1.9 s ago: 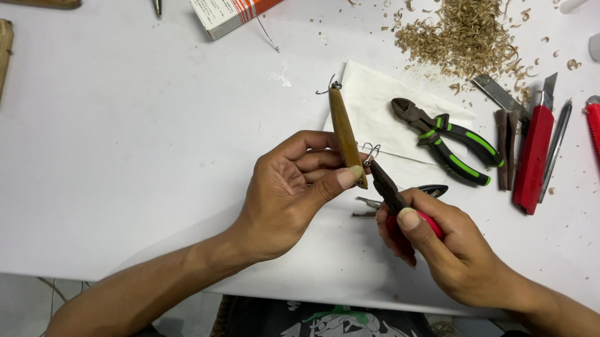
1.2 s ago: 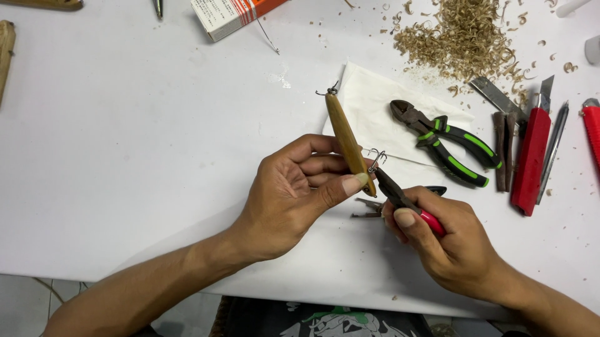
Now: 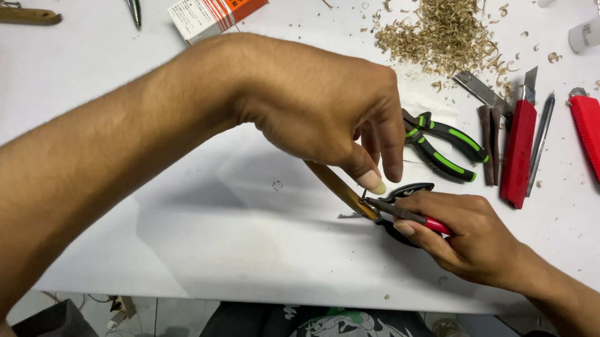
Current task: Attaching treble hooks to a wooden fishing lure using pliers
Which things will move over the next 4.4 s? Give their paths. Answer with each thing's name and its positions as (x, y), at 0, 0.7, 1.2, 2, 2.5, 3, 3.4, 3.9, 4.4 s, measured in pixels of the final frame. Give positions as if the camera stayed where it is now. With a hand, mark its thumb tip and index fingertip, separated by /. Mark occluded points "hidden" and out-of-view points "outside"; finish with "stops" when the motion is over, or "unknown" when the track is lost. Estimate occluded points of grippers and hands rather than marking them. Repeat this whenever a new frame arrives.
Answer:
wooden fishing lure with treble hooks: (333, 183) (327, 185) (339, 196) (348, 214) (351, 230) (360, 212) (383, 199) (394, 151) (388, 157)
red-handled pliers: (411, 217) (413, 223) (412, 225) (407, 245) (407, 257) (408, 244) (417, 223) (426, 216) (417, 215)
left hand: (376, 189)/(391, 184) (369, 204)/(375, 202) (372, 199)/(370, 204) (369, 207)/(373, 215) (362, 206)/(368, 231) (374, 201)/(377, 218) (359, 166)/(363, 199) (386, 182)/(399, 182) (376, 181)/(390, 177)
right hand: (402, 227)/(391, 207) (401, 233)/(392, 218) (402, 232)/(403, 243) (407, 243)/(402, 277) (420, 254)/(410, 293) (419, 246)/(398, 271) (424, 229)/(400, 239) (429, 227)/(406, 223) (429, 222)/(396, 240)

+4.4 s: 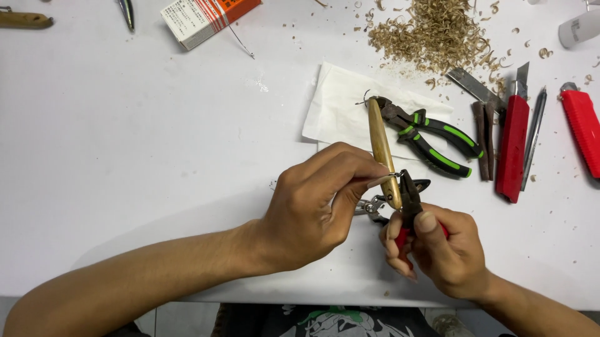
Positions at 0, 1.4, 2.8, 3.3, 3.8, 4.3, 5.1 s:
wooden fishing lure with treble hooks: (382, 153) (383, 147) (371, 141) (374, 141) (366, 138) (374, 140) (379, 143)
red-handled pliers: (412, 210) (421, 215) (421, 203) (421, 208) (426, 198) (420, 206) (421, 206)
left hand: (370, 176)/(383, 172) (368, 182)/(382, 178) (366, 175)/(375, 166) (366, 174)/(379, 170) (363, 169)/(373, 163) (366, 172)/(376, 168) (368, 175)/(377, 169)
right hand: (423, 216)/(392, 235) (427, 215)/(396, 244) (417, 213)/(389, 207) (422, 205)/(396, 234) (412, 208)/(400, 196) (423, 205)/(394, 236) (425, 207)/(401, 241)

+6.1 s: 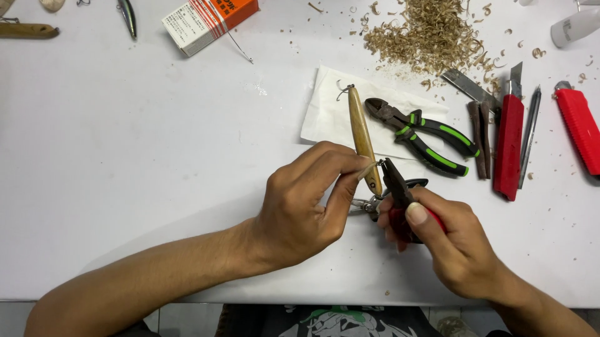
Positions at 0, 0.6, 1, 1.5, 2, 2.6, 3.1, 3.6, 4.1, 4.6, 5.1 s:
wooden fishing lure with treble hooks: (362, 140) (365, 142) (363, 143) (370, 160) (353, 155) (309, 142) (306, 143) (325, 156) (349, 159) (369, 136) (459, 155)
red-handled pliers: (402, 199) (406, 203) (408, 195) (409, 196) (579, 175) (574, 184) stops
black split-ring pliers: (374, 207) (374, 207) (374, 207) (374, 207) (374, 207) (385, 206) (558, 171) (570, 155) (584, 135) stops
green and black cutting pliers: (412, 128) (412, 128) (412, 128) (412, 128) (412, 128) (412, 128) (412, 128) (412, 128) (417, 139) (480, 166) (481, 154)
white paper tissue: (367, 120) (367, 120) (367, 120) (367, 120) (367, 120) (367, 120) (367, 120) (367, 120) (378, 112) (387, 106) (387, 106)
left hand: (356, 170)/(365, 164) (359, 172)/(367, 167) (358, 166)/(364, 166) (362, 159)/(369, 164) (344, 154)/(353, 159) (298, 137)/(302, 133) (290, 138)/(294, 138) (300, 148)/(303, 151) (334, 148)/(336, 162) (355, 123)/(360, 137) (448, 138)/(446, 151)
right hand: (411, 207)/(383, 216) (419, 202)/(396, 235) (408, 211)/(392, 195) (422, 206)/(386, 210) (571, 183)/(580, 174) (382, 240)/(395, 207) (564, 193)/(572, 176) unknown

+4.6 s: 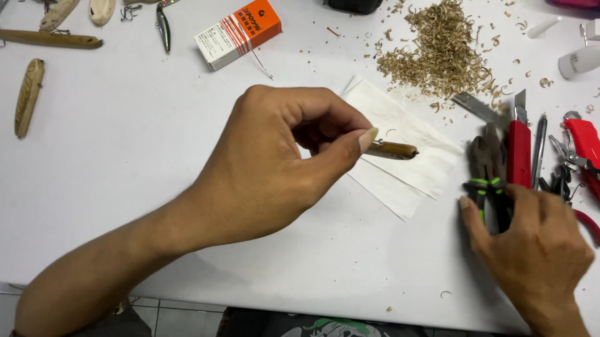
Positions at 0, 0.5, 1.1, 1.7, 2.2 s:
wooden fishing lure with treble hooks: (380, 149) (463, 172) (390, 178) (370, 191) (365, 173)
green and black cutting pliers: (487, 187) (487, 175) (489, 152) stops
left hand: (368, 137)/(372, 149) (451, 154)/(449, 166) (345, 174)/(352, 159) (344, 194)/(346, 185) (337, 170)/(338, 161)
right hand: (470, 199)/(511, 187) (422, 188)/(440, 158) (409, 193)/(404, 177) (379, 197)/(372, 190) (416, 183)/(411, 168)

